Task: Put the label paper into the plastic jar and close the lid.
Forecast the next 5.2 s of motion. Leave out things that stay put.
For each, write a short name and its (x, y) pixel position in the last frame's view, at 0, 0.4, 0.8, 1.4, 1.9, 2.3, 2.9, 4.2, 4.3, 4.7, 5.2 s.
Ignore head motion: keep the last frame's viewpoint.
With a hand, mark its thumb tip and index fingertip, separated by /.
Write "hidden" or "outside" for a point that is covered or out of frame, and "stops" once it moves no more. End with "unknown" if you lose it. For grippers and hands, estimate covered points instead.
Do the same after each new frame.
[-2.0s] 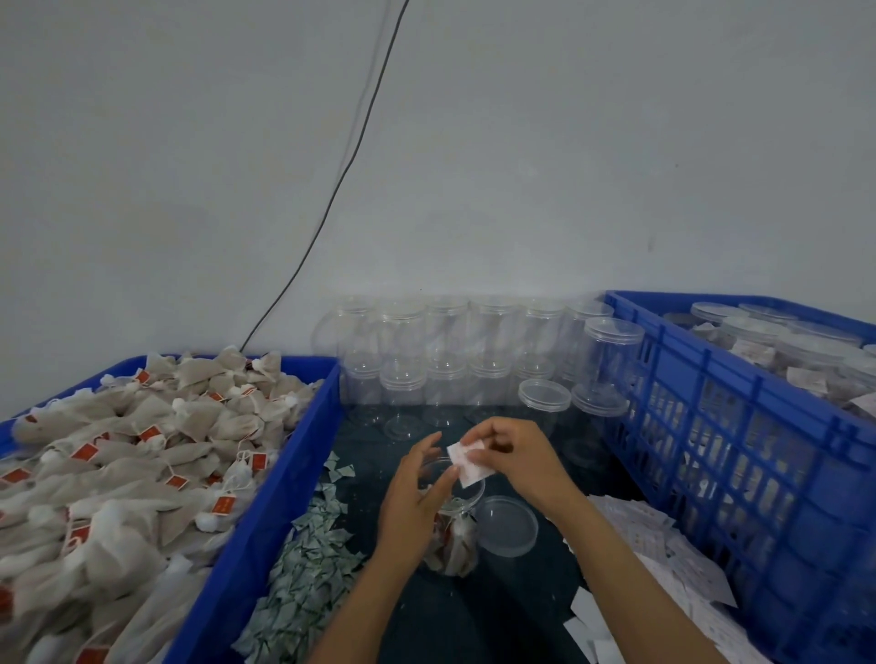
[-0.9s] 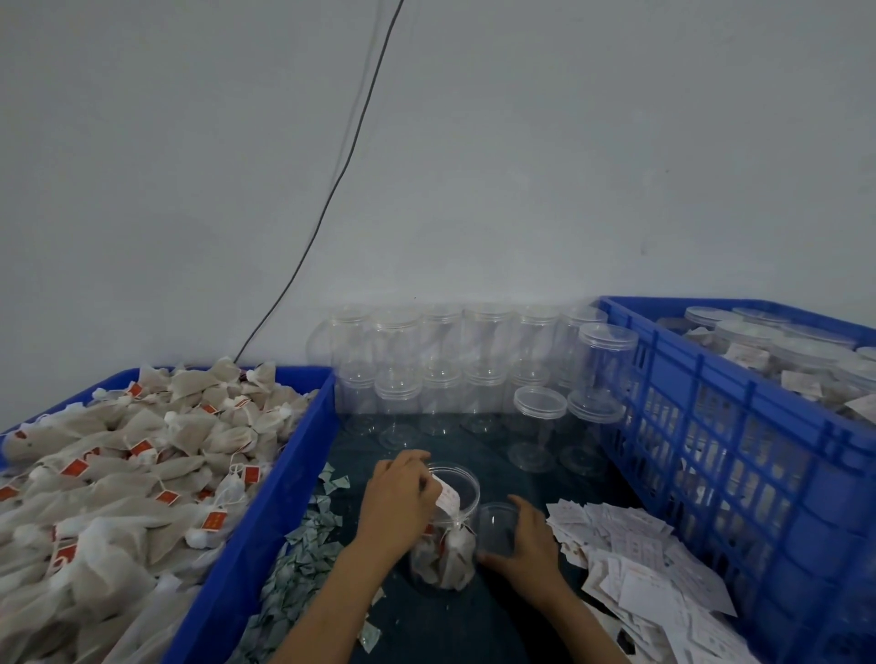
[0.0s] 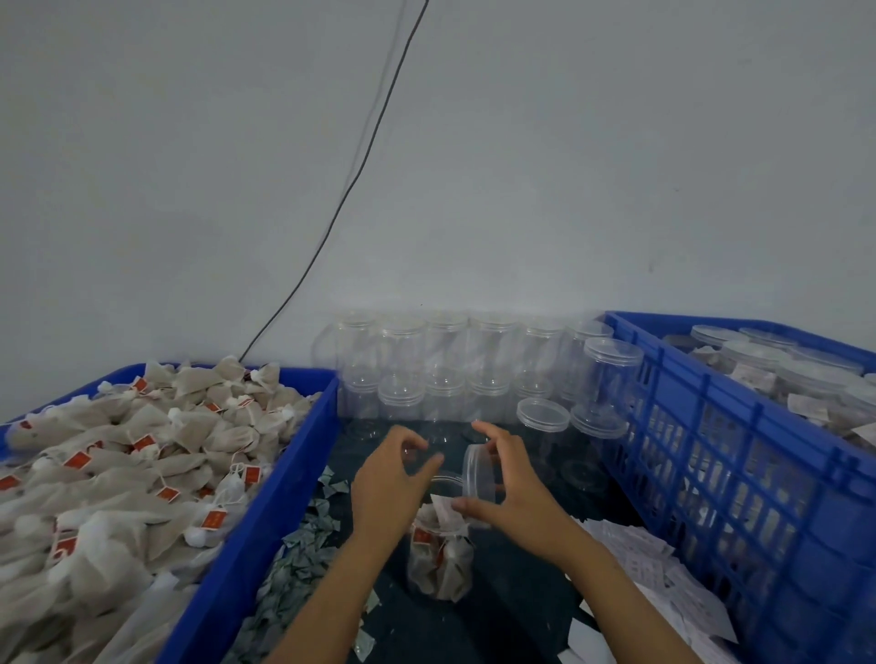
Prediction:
clear plastic jar of tea bags: (441, 545) (435, 546) (435, 546) (419, 510) (418, 512) (428, 509) (412, 507) (662, 340) (695, 326) (715, 318) (698, 340)
clear round lid: (479, 482) (436, 490) (434, 495) (446, 457) (452, 463) (469, 475) (441, 452) (703, 305) (731, 288) (731, 274) (704, 308)
left hand: (442, 456)/(428, 451) (456, 570)/(429, 492) (468, 574)/(422, 507) (399, 510)/(453, 522) (432, 525)/(427, 498) (420, 509)/(425, 494) (395, 502)/(406, 486) (639, 359)/(619, 326) (660, 349)/(656, 308) (662, 336)/(672, 301) (666, 334)/(667, 333)
right hand: (445, 502)/(469, 421) (404, 503)/(407, 468) (406, 510)/(405, 469) (427, 456)/(418, 422) (434, 445)/(421, 441) (454, 447)/(446, 441) (429, 455)/(436, 441) (651, 323)/(703, 289) (677, 306)/(735, 273) (696, 287)/(763, 253) (668, 323)/(723, 303)

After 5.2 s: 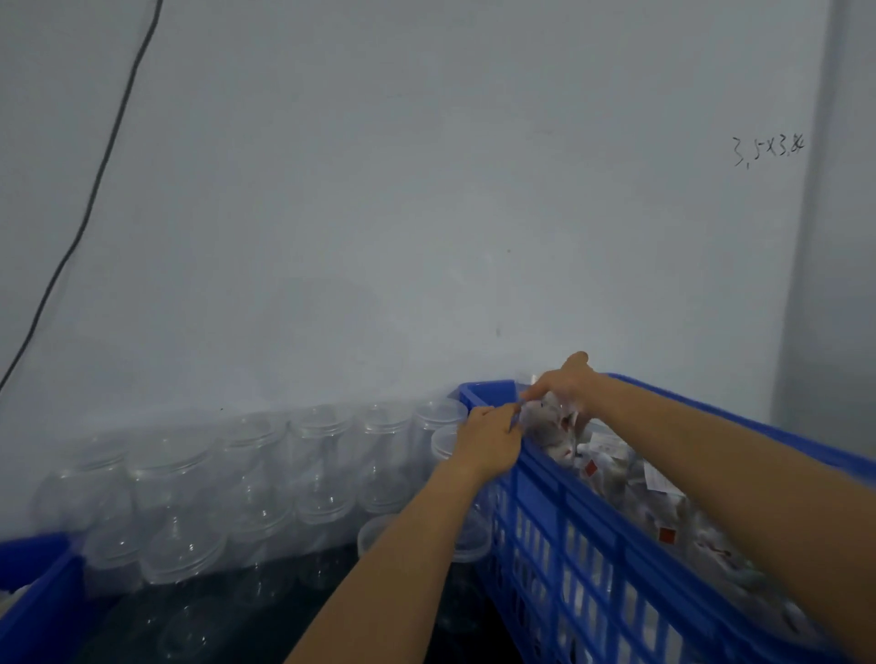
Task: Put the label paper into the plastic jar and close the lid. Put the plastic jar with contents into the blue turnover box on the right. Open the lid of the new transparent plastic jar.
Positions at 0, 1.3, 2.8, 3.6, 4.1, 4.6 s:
clear plastic jar of tea bags: (550, 422) (518, 419) (510, 420) stops
clear round lid: (550, 383) (512, 397) (515, 404) stops
clear plastic jar: hidden hidden (386, 582) outside outside outside
clear round lid: (382, 535) (382, 535) (392, 540) (304, 643) outside outside
left hand: (517, 418)/(519, 413) (511, 411)/(505, 413) (417, 620)/(386, 565) outside outside outside
right hand: (517, 404)/(568, 371) (524, 407)/(533, 401) (404, 609)/(395, 588) outside/(320, 603) outside outside

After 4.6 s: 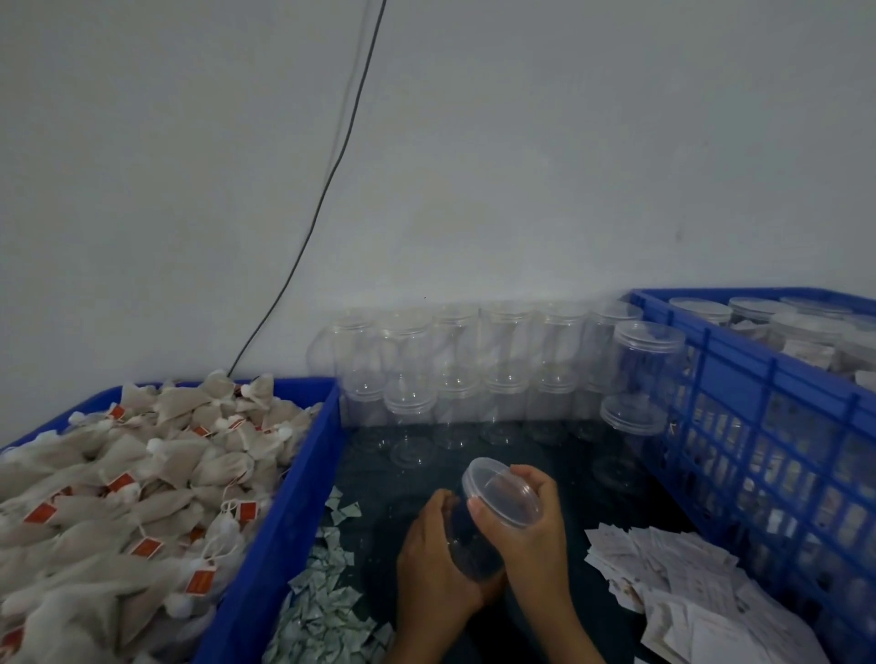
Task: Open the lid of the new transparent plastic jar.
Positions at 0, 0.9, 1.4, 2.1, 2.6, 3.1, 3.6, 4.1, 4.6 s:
clear plastic jar: (483, 531) (483, 550) (467, 547) (470, 549) (472, 551) (486, 578) (475, 550) (482, 576) (482, 571)
clear round lid: (502, 493) (496, 506) (480, 505) (487, 506) (492, 519) (506, 522) (496, 510) (507, 510) (499, 497)
left hand: (521, 565)/(465, 502) (517, 605)/(483, 514) (502, 600)/(450, 514) (503, 603)/(457, 508) (493, 602)/(448, 507) (506, 637)/(468, 521) (497, 606)/(455, 505) (486, 597)/(483, 538) (484, 576)/(492, 534)
right hand: (465, 513)/(504, 471) (468, 516)/(463, 470) (462, 529)/(462, 474) (446, 509)/(475, 465) (454, 522)/(485, 446) (513, 564)/(484, 461) (485, 505)/(490, 455) (521, 526)/(504, 465) (521, 502)/(488, 465)

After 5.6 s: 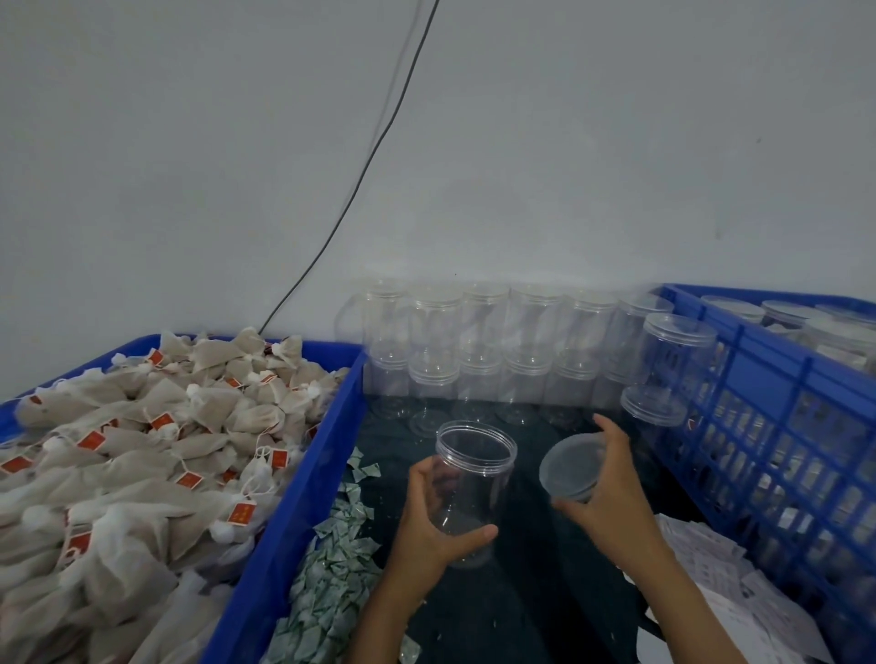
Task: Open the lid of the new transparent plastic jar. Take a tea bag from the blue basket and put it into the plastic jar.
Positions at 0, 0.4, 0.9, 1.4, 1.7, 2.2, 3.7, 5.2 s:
clear plastic jar: (468, 496) (483, 511) (477, 512) stops
clear round lid: (576, 467) (541, 510) (540, 540) (545, 545) stops
bunch of tea bags with red tags: hidden hidden hidden hidden hidden hidden (221, 408) (200, 423)
left hand: (498, 536)/(453, 463) (514, 557)/(466, 478) (500, 556)/(459, 479) (465, 559)/(439, 479) (415, 417)/(417, 396) (220, 494)/(244, 478) (246, 396)/(234, 391) (198, 420)/(195, 413)
right hand: (546, 502)/(587, 419) (526, 523)/(515, 462) (501, 565)/(529, 494) (550, 514)/(542, 466) (520, 419)/(500, 391) (311, 444)/(277, 434) (247, 396)/(233, 394) (256, 505)/(256, 493)

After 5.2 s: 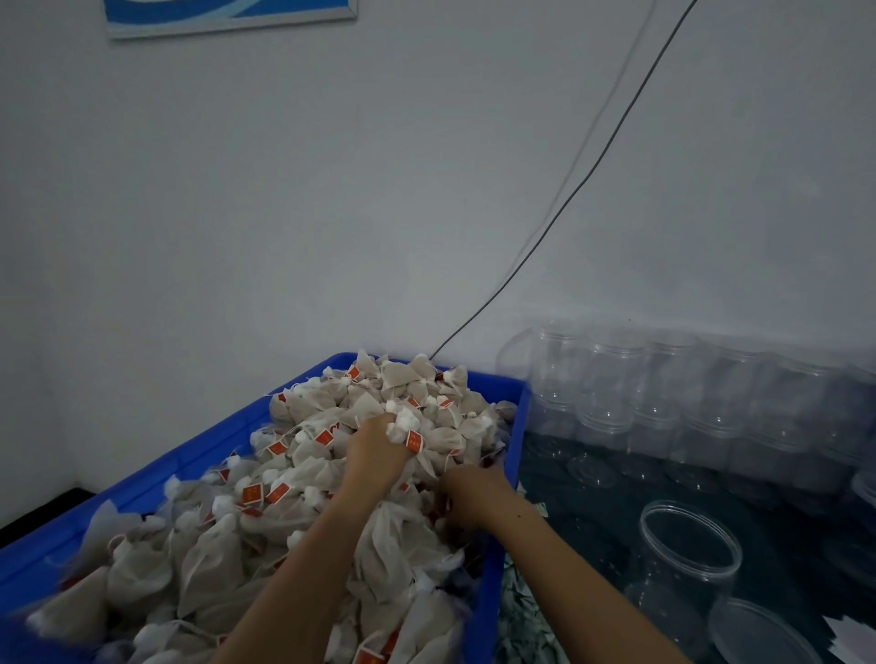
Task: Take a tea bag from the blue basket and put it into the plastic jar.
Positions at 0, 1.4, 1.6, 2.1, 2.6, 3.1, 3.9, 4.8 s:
bunch of tea bags with red tags: (408, 437) (407, 434) (414, 437) (475, 446) (609, 479) (628, 469) (680, 498) (671, 484)
single tea bag with red tag: hidden (454, 461) (460, 454) (515, 399) (663, 439) (716, 516) (709, 599) (709, 599)
left hand: (408, 435)/(403, 427) (392, 426)/(395, 430) (401, 431)/(402, 435) (485, 431)/(484, 437) (616, 459)/(606, 482) (604, 438)/(601, 456) (640, 467)/(657, 462) (665, 486)/(648, 448)
right hand: (450, 521)/(446, 510) (457, 449)/(457, 446) (467, 426)/(458, 431) (529, 366)/(528, 366) (671, 401)/(672, 399) (724, 478)/(720, 476) (695, 484)/(701, 489) (715, 472)/(721, 453)

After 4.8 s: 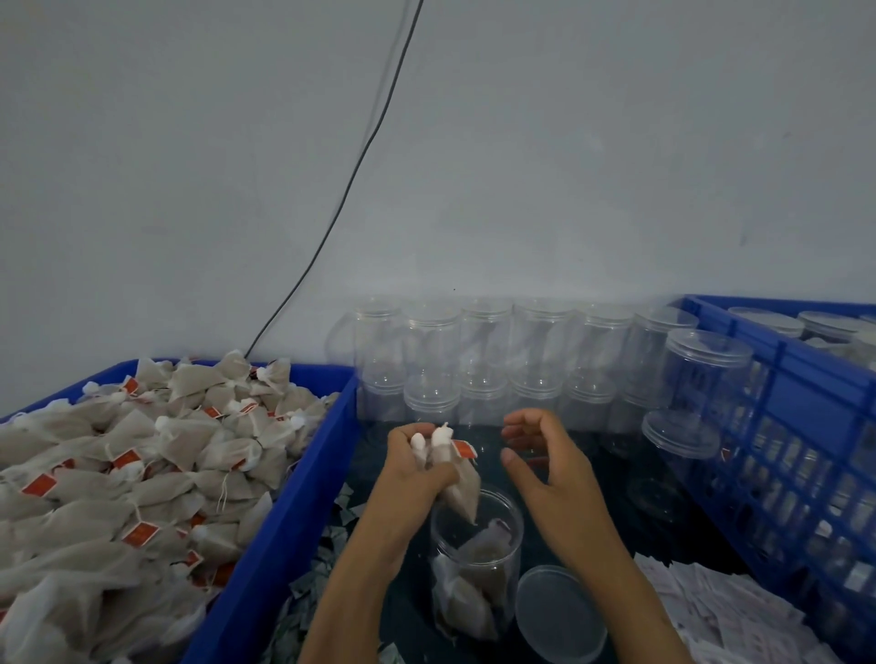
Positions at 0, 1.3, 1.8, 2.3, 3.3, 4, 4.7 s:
bunch of tea bags with red tags: (450, 470) (469, 568) stops
small green-white sachet: hidden hidden hidden hidden hidden (356, 605) (478, 496)
left hand: (457, 469)/(440, 430) (492, 484)/(471, 448) (411, 465)/(426, 466) (417, 452)/(455, 484) (427, 462)/(438, 454) (366, 606)/(362, 571) (477, 487)/(470, 483)
right hand: (498, 446)/(500, 426) (513, 454)/(501, 456) (479, 517)/(456, 528) (489, 489)/(455, 485) (459, 503)/(456, 515) (491, 496)/(470, 504) (542, 561)/(512, 517)

